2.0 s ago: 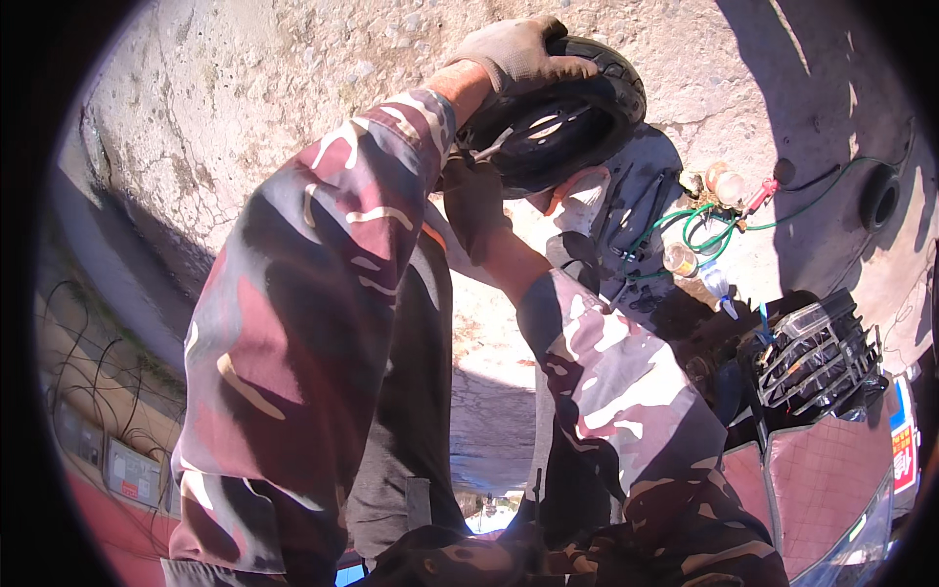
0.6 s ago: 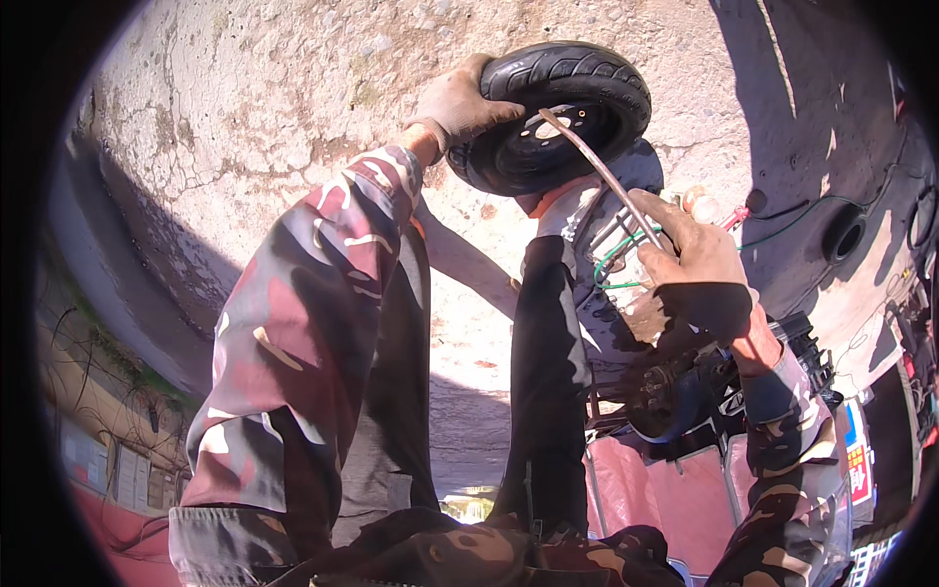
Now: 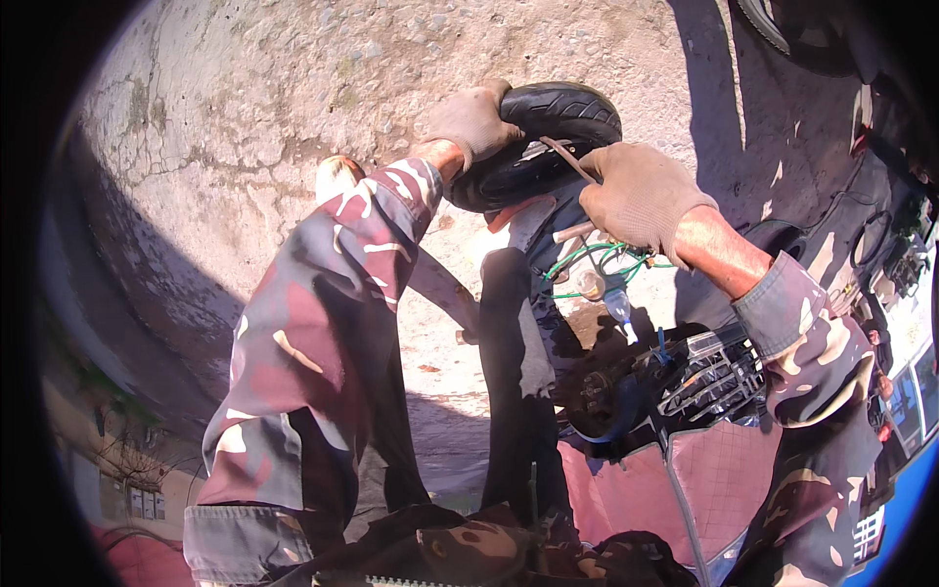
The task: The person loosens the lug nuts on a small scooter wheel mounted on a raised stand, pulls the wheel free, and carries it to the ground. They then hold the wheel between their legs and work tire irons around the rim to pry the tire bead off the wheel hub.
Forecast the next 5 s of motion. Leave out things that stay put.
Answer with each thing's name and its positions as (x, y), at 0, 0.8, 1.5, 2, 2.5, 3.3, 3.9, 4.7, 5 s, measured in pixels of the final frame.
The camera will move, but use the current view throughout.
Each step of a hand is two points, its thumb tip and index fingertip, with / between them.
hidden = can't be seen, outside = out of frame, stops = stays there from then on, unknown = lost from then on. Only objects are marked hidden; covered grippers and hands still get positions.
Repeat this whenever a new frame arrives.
small scooter wheel with black tire: (537, 144) (523, 143) (534, 143) (525, 142) (537, 134) (539, 131) (539, 131) (465, 126) (465, 126)
short T-handled tire iron: (581, 170) (504, 195) (486, 208) (567, 267) (586, 223) (564, 212) (609, 242) (554, 249) (471, 247)
left hand: (518, 135)/(507, 99) (509, 147)/(508, 85) (539, 144)/(528, 82) (484, 166)/(468, 94) (507, 145)/(485, 91) (519, 140)/(501, 80) (524, 140)/(499, 92) (485, 228)/(480, 221) (454, 252)/(463, 243)
right hand: (603, 188)/(598, 176) (499, 211)/(513, 216) (430, 227)/(422, 226) (556, 310)/(558, 288) (604, 244)/(600, 209) (582, 232)/(582, 207) (591, 264)/(589, 273) (521, 269)/(509, 261) (463, 311)/(469, 286)

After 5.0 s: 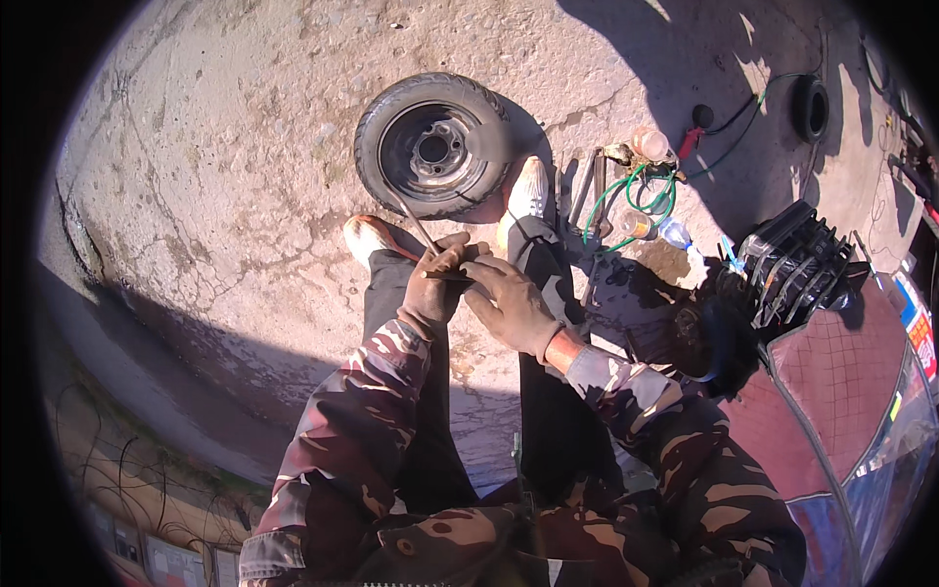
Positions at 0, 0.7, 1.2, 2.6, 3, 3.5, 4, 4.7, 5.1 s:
short T-handled tire iron: (423, 235) (309, 160) (319, 149) stops
long steel tire lever: hidden (561, 213) (488, 247) (441, 257) (431, 257) (422, 244) (503, 197) (552, 238) (547, 227)
left hand: (450, 247)/(464, 236) (318, 186)/(302, 178) (497, 241)/(503, 240) (420, 199)/(438, 208) (411, 194)/(428, 204) (411, 185)/(421, 194) (489, 159)/(499, 176) (529, 179)/(538, 202) (521, 164)/(532, 184)
right hand: (479, 291)/(479, 268) (551, 210)/(564, 212) (521, 283)/(523, 258) (472, 304)/(463, 335) (462, 300)/(448, 314) (432, 277)/(413, 280) (542, 285)/(526, 300) (599, 299)/(586, 314) (595, 262)/(581, 261)

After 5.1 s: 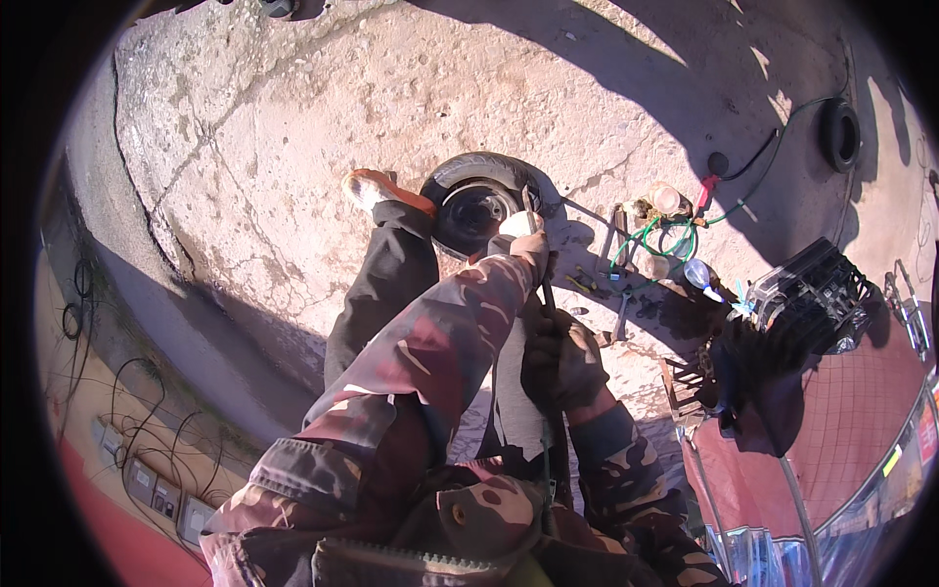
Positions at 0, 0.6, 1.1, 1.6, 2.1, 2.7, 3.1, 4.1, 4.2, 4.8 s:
long steel tire lever: (546, 286) (553, 292) (556, 307) (572, 310) (563, 322) (555, 255) (522, 213) (477, 98) (481, 109) (543, 245)
left hand: (540, 230)/(549, 246) (554, 245)/(555, 245) (489, 282)/(500, 286) (431, 319)/(438, 319) (449, 292)/(455, 292) (455, 261)/(463, 260) (450, 269)/(459, 266) (454, 183)/(439, 176) (454, 183)/(438, 176) (459, 208)/(438, 187)
right hand: (560, 318)/(546, 319) (559, 318)/(547, 323) (569, 320)/(557, 317) (593, 343)/(582, 335) (587, 378)/(585, 358) (591, 283)/(593, 257) (565, 232)/(568, 207) (472, 91)/(482, 69) (479, 105)/(492, 82) (533, 255)/(560, 261)

